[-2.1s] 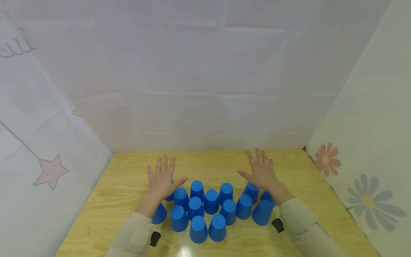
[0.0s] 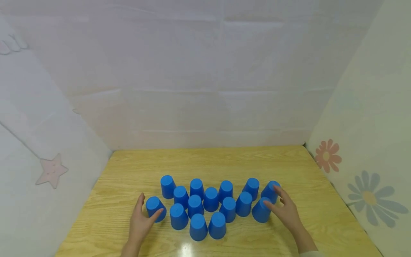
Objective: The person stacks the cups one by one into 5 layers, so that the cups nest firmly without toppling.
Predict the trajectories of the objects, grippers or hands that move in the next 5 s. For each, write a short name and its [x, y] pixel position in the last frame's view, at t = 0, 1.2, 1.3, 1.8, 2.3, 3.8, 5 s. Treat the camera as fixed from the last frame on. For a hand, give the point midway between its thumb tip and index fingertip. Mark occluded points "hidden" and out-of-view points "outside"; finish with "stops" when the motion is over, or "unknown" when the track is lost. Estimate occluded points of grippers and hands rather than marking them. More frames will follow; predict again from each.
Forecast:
blue plastic cup: [261, 210] [261, 210] [261, 210] [262, 211] [264, 204] [243, 161] [230, 160]
right hand: [264, 194] [257, 204] [257, 204] [259, 204] [260, 198] [239, 156] [226, 155]

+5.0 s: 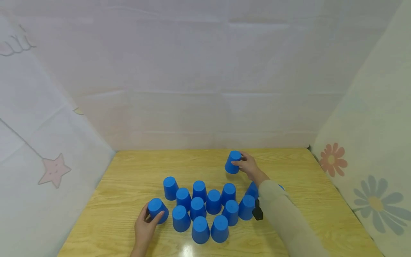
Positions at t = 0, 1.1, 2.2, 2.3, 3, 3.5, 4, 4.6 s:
blue plastic cup: [233, 162] [224, 168] stops
blue plastic cup: [158, 211] [158, 211] [158, 210] [158, 210] [156, 212] [153, 196] [156, 179] [176, 165]
left hand: [152, 205] [152, 206] [152, 206] [152, 206] [150, 207] [147, 193] [150, 176] [172, 161]
right hand: [229, 157] [220, 163] [218, 164] [218, 164] [218, 160] [227, 158] [232, 159] [238, 167]

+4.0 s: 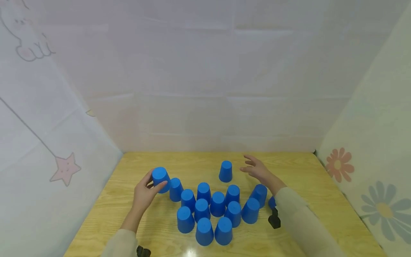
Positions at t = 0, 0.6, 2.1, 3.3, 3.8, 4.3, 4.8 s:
blue plastic cup: [161, 180] [181, 166] [202, 161] [210, 166] [210, 169] stops
left hand: [156, 176] [177, 162] [198, 155] [204, 160] [205, 163] stops
right hand: [236, 162] [243, 169] [258, 202] [248, 205] [246, 204] stops

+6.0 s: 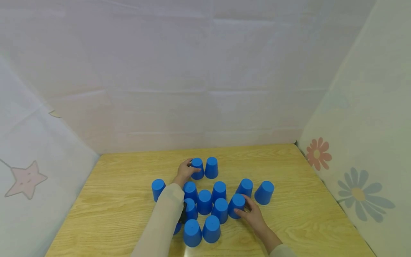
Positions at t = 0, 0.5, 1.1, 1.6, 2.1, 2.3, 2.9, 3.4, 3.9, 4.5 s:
blue plastic cup: [236, 206] [237, 206] [239, 204] [241, 196] [244, 188] [244, 186] [247, 169] [240, 163] [234, 162] [231, 162]
left hand: [191, 164] [190, 162] [187, 152] [176, 147] [162, 150] [157, 154] [150, 170] [151, 180] [153, 184] [155, 185]
right hand: [232, 201] [233, 200] [235, 199] [237, 192] [240, 184] [241, 181] [244, 165] [235, 158] [231, 157] [228, 157]

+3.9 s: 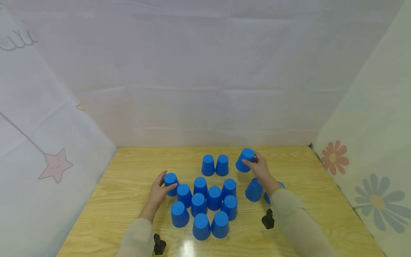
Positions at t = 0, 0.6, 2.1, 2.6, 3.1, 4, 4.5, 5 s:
blue plastic cup: [245, 161] [242, 161] [237, 166] stops
blue plastic cup: [171, 184] [172, 184] [172, 185] [172, 184] [172, 184] [171, 185] [171, 183] [171, 174]
left hand: [166, 177] [168, 179] [167, 179] [167, 179] [167, 179] [167, 179] [165, 176] [165, 167]
right hand: [242, 156] [238, 156] [234, 162] [234, 162] [233, 162] [236, 157] [239, 154] [245, 154]

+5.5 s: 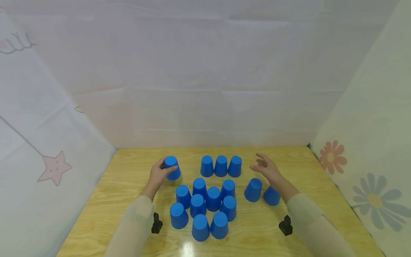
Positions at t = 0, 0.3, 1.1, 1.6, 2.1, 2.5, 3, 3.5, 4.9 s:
blue plastic cup: [172, 168] [177, 165] [185, 163] [186, 164] [188, 167] [189, 169] [190, 168] stops
blue plastic cup: [272, 196] [272, 196] [272, 196] [272, 196] [272, 196] [270, 188] stops
left hand: [168, 162] [173, 159] [181, 157] [181, 158] [185, 161] [186, 163] [187, 162] [188, 160] [184, 159]
right hand: [248, 160] [251, 166] [270, 173] [281, 180] [276, 188] [272, 188] [270, 188] [269, 188] [270, 184]

